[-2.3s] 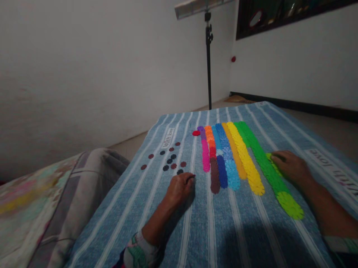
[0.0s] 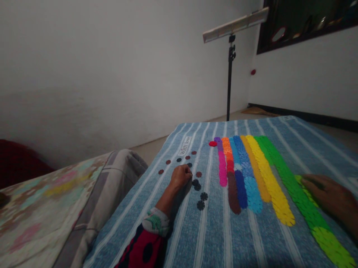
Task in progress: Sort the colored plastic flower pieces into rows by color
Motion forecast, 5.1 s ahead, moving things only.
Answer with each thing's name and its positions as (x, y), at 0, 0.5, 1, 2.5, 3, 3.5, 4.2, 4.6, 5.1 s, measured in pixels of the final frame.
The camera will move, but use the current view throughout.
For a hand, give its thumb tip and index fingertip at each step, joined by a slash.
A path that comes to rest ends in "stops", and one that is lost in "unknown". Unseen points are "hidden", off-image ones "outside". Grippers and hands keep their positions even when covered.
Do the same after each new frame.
brown flower piece: (189, 173) (198, 174) (212, 183) hidden hidden hidden hidden hidden hidden
brown flower piece: (199, 174) (199, 174) (212, 183) hidden hidden hidden hidden hidden hidden
brown flower piece: (188, 157) (188, 157) (188, 157) hidden (192, 153) (202, 166) (230, 205) (234, 207) (231, 209)
brown flower piece: (194, 153) (194, 153) (194, 153) (194, 153) (193, 152) (203, 165) (230, 205) (235, 206) (232, 209)
left hand: (190, 175)/(191, 175) (200, 174)/(198, 175) (213, 186)/(208, 183) unknown

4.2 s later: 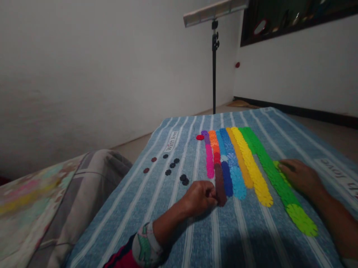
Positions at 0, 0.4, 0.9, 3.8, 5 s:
left hand: (214, 204)/(210, 200) (217, 208)/(217, 203) (218, 213)/(219, 208) unknown

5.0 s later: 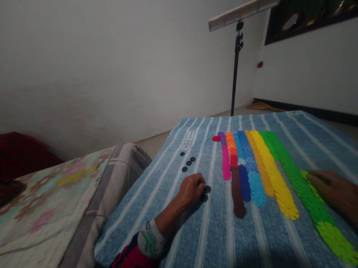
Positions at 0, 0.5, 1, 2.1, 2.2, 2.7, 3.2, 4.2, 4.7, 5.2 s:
black flower piece: (185, 169) (185, 169) (186, 164) (192, 159) (202, 163) (227, 177) stops
black flower piece: (189, 163) (189, 163) (189, 163) (192, 159) (202, 163) (228, 177) stops
black flower piece: (182, 154) (182, 154) (182, 154) (182, 154) (182, 154) (182, 154) (182, 154) (182, 154) (182, 154) (192, 159)
left hand: (202, 186)/(204, 188) (184, 171)/(184, 169) (185, 166)/(185, 166) (192, 161)/(190, 160) (202, 166)/(200, 164) (226, 180)/(226, 179) (221, 181)/(222, 180) (184, 159)/(184, 159) (183, 156)/(182, 154) (190, 159)/(190, 159)

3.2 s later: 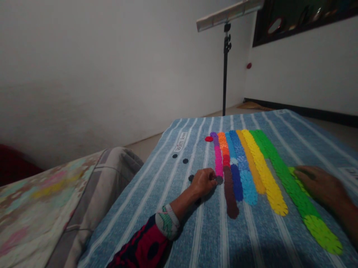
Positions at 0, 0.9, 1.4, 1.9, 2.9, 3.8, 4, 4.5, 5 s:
black flower piece: (175, 156) (175, 156) (175, 157) (184, 162) (210, 177) hidden hidden hidden hidden
black flower piece: (186, 161) (186, 161) (186, 161) (186, 161) (210, 177) hidden hidden hidden hidden
left hand: (215, 182)/(215, 182) (176, 162)/(177, 161) (176, 159)/(175, 157) (183, 162)/(183, 161) (209, 179)/(206, 176) (202, 181)/(203, 181) (194, 181)/(194, 180) (193, 183)/(192, 181) (193, 180)/(192, 181)

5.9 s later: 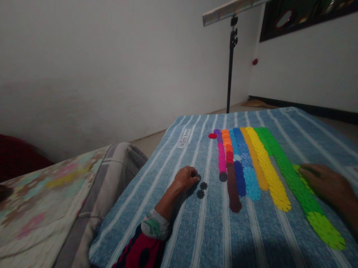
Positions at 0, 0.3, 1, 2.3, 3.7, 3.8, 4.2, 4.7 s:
black flower piece: (198, 176) (199, 177) (223, 175) (223, 180) hidden hidden hidden hidden
black flower piece: (198, 177) (199, 177) (223, 175) (223, 180) hidden hidden hidden hidden
black flower piece: (204, 186) (204, 186) (204, 186) (204, 186) (203, 193) (207, 190) (223, 177) (222, 179)
black flower piece: (201, 194) (201, 194) (201, 194) (201, 194) (203, 193) (207, 190) (223, 177) (222, 179)
left hand: (197, 180)/(197, 177) (198, 180)/(195, 177) (222, 180)/(220, 177) (196, 187)/(197, 188) (202, 196)/(200, 193) (206, 195)/(203, 191) (223, 185)/(219, 181) (219, 183)/(216, 182)

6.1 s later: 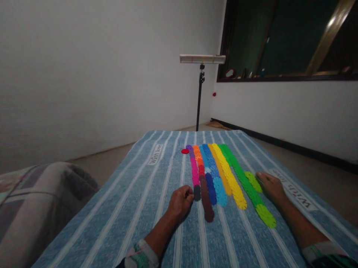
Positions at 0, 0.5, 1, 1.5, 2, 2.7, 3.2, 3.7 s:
right hand: (257, 174)/(255, 176) (246, 176)/(250, 170) (239, 174)/(246, 166) (232, 175)/(239, 163) (227, 179)/(231, 167) (215, 190)/(215, 179) (204, 204)/(200, 200) (199, 218)/(201, 224)

